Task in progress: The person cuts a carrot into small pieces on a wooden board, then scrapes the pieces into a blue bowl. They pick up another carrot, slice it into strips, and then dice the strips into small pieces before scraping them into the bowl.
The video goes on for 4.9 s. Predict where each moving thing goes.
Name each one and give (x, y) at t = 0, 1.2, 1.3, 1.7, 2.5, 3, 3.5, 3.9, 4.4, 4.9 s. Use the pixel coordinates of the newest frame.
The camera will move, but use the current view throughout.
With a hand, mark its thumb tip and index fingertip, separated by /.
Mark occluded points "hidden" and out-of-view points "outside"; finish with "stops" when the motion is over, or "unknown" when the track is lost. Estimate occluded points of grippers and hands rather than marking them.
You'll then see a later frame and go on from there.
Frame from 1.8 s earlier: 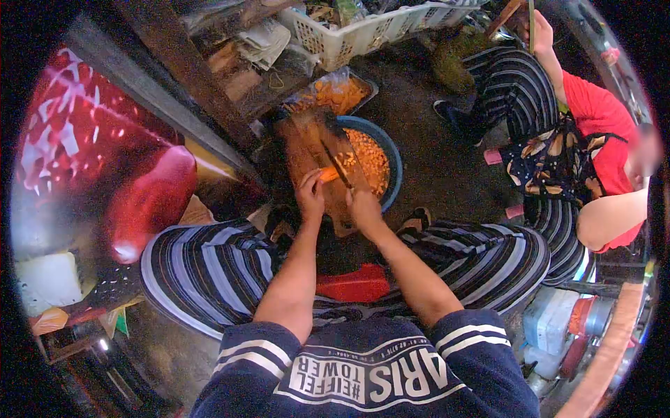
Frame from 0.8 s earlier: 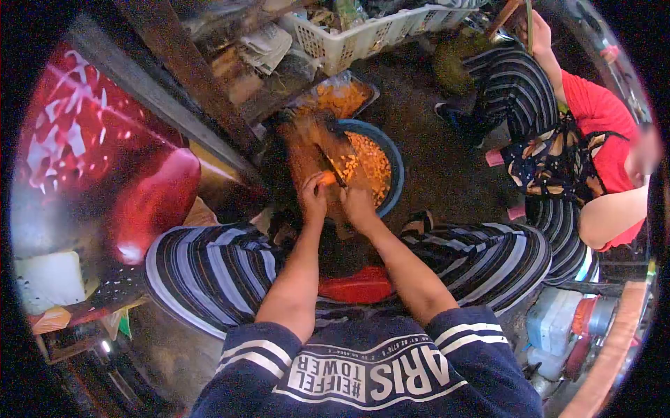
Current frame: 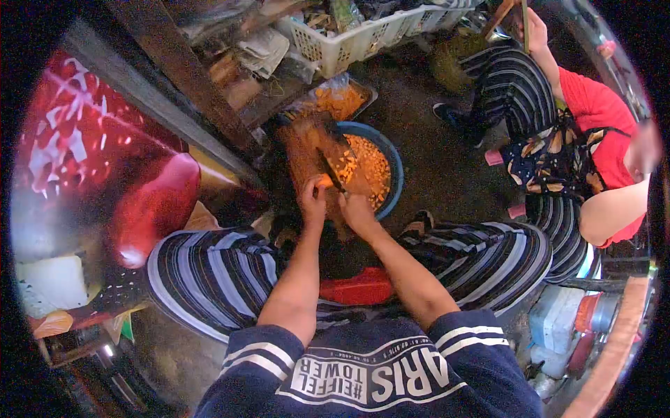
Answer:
kitchen knife with wooden handle: (333, 175) (325, 183) (326, 180) (325, 184) (328, 185) (336, 196) (369, 168) (353, 181) (376, 174) (380, 168)
bunch of cut carrot pieces: (322, 183) (318, 189) (318, 188) (317, 189) (341, 174) (341, 174) (376, 170) hidden hidden hidden
left hand: (323, 183)/(320, 176) (316, 186)/(315, 180) (319, 185)/(317, 179) (317, 185)/(316, 181) (315, 186)/(315, 180) (303, 194)/(300, 182) (337, 197)/(323, 177) (329, 189)/(314, 167) (345, 185)/(346, 173) (383, 174)/(386, 169)
right hand: (341, 194)/(348, 200) (335, 205)/(344, 211) (336, 200)/(343, 205) (335, 207)/(343, 210) (335, 207)/(342, 204) (346, 214)/(352, 210) (375, 186)/(382, 191) (366, 194)/(370, 195) (382, 190)/(390, 187) (391, 192)/(396, 181)

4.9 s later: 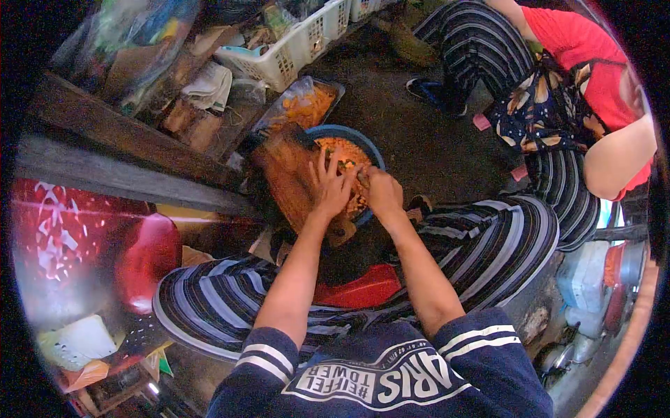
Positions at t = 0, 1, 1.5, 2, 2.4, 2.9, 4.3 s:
kitchen knife with wooden handle: (351, 167) (371, 178) (381, 176) (336, 198) (342, 177) (326, 201) (388, 117)
wooden cutting board: (299, 181) (299, 181) (299, 181) (299, 181) (299, 181) (304, 183) (351, 130)
left hand: (353, 174)/(358, 167) (365, 181)/(380, 160) (348, 169)/(351, 147) (315, 138)/(314, 134) (284, 166)/(283, 160) (277, 185)/(268, 183) (323, 157)/(322, 149)
right hand: (369, 189)/(371, 176) (374, 173)/(375, 188) (390, 174)/(392, 191) (353, 209)/(353, 207) (357, 185)/(362, 180) (339, 223)/(351, 212) (377, 146)/(386, 153)

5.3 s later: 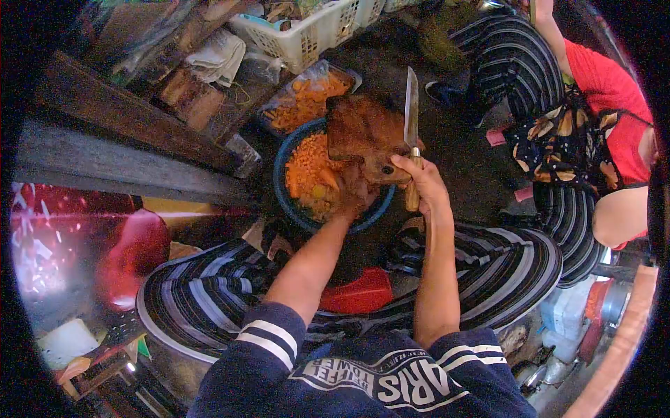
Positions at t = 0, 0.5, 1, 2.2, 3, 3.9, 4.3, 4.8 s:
kitchen knife with wooden handle: (412, 125) (412, 126) (344, 192) (325, 182) (336, 160) (342, 126) (320, 170) (319, 180)
wooden cutting board: (370, 135) (372, 137) (330, 167) (319, 173) stops
peeled carrot: (328, 187) (324, 187) (299, 169) (298, 174) (301, 177) (290, 170) (287, 180) (290, 181)
left hand: (374, 190)/(367, 165) (326, 172)/(329, 171) (288, 171)/(288, 164) (309, 169)/(300, 164) (306, 180)/(300, 169) (306, 171)/(300, 162) (297, 164)/(290, 158) (295, 162)/(293, 159)
right hand: (396, 158)/(399, 164) (398, 162)/(404, 167) (346, 224)/(350, 223) (336, 206)/(345, 204) (335, 181)/(343, 176) (339, 144)/(343, 144) (333, 196)/(342, 189) (331, 206)/(341, 204)

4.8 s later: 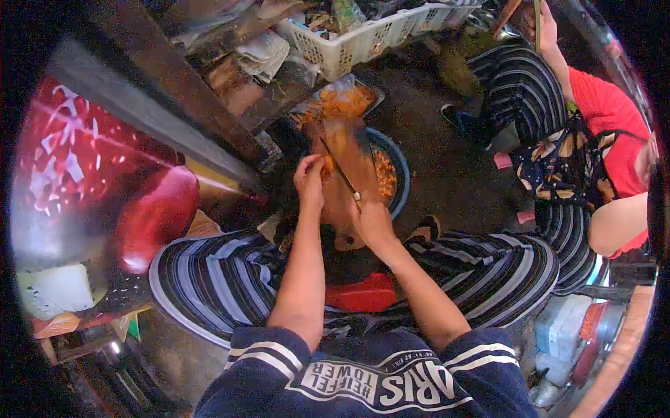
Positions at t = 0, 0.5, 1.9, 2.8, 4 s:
right hand: (353, 200)/(361, 200) (352, 200)/(362, 197) (350, 195)/(359, 192) (342, 192)/(352, 191) (343, 191)/(352, 190)

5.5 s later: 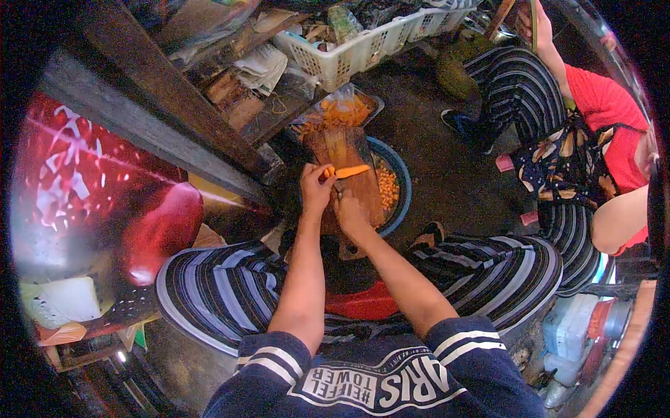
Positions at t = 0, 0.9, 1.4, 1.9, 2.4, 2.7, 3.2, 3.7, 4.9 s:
kitchen knife with wooden handle: (336, 182) (347, 193) (346, 194) (344, 199) (341, 199) (340, 199) (342, 200) (340, 197) (337, 196)
peeled carrot: (329, 172) (335, 191) stops
left hand: (334, 179)/(330, 166) (331, 186)/(319, 179) (337, 204)/(334, 183) (335, 203)/(331, 185) (332, 202)/(329, 184) (333, 202)/(330, 184) (334, 202)/(330, 184) (333, 203)/(330, 185) (328, 206)/(329, 189)
right hand: (338, 202)/(346, 197) (356, 212)/(362, 207) (354, 215)/(361, 209) (350, 220)/(356, 223) (345, 221)/(351, 224) (346, 224)/(355, 224) (350, 228)/(358, 226) (343, 217)/(347, 192) (341, 214)/(347, 222)

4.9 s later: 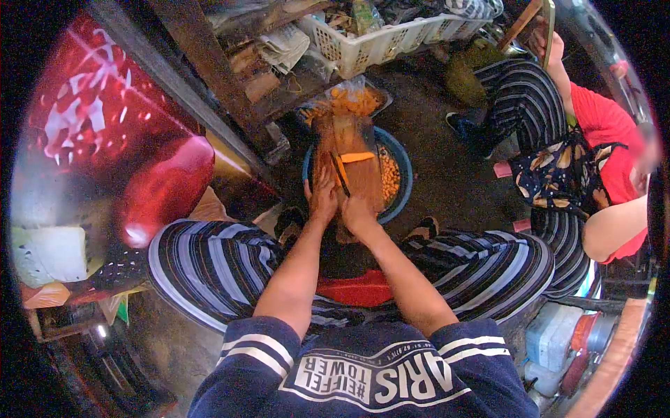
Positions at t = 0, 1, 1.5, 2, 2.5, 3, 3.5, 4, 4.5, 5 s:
kitchen knife with wooden handle: (341, 179) (354, 152) (355, 122) (359, 176) (355, 178) (357, 178) (353, 179) (350, 179) stops
left hand: (330, 190)/(333, 172) (348, 180)/(330, 164) (341, 181)/(329, 161) (341, 189)/(335, 172) (336, 191)/(331, 177) (335, 192)/(333, 178) (332, 189)/(332, 179) stops
right hand: (344, 196)/(349, 205) (356, 175)/(366, 171) (364, 148)/(372, 139) (369, 196)/(375, 189) (365, 196)/(372, 197) (367, 196)/(374, 193) (363, 198)/(369, 203) (360, 197)/(367, 198) (357, 198)/(363, 206) (354, 193)/(362, 196)

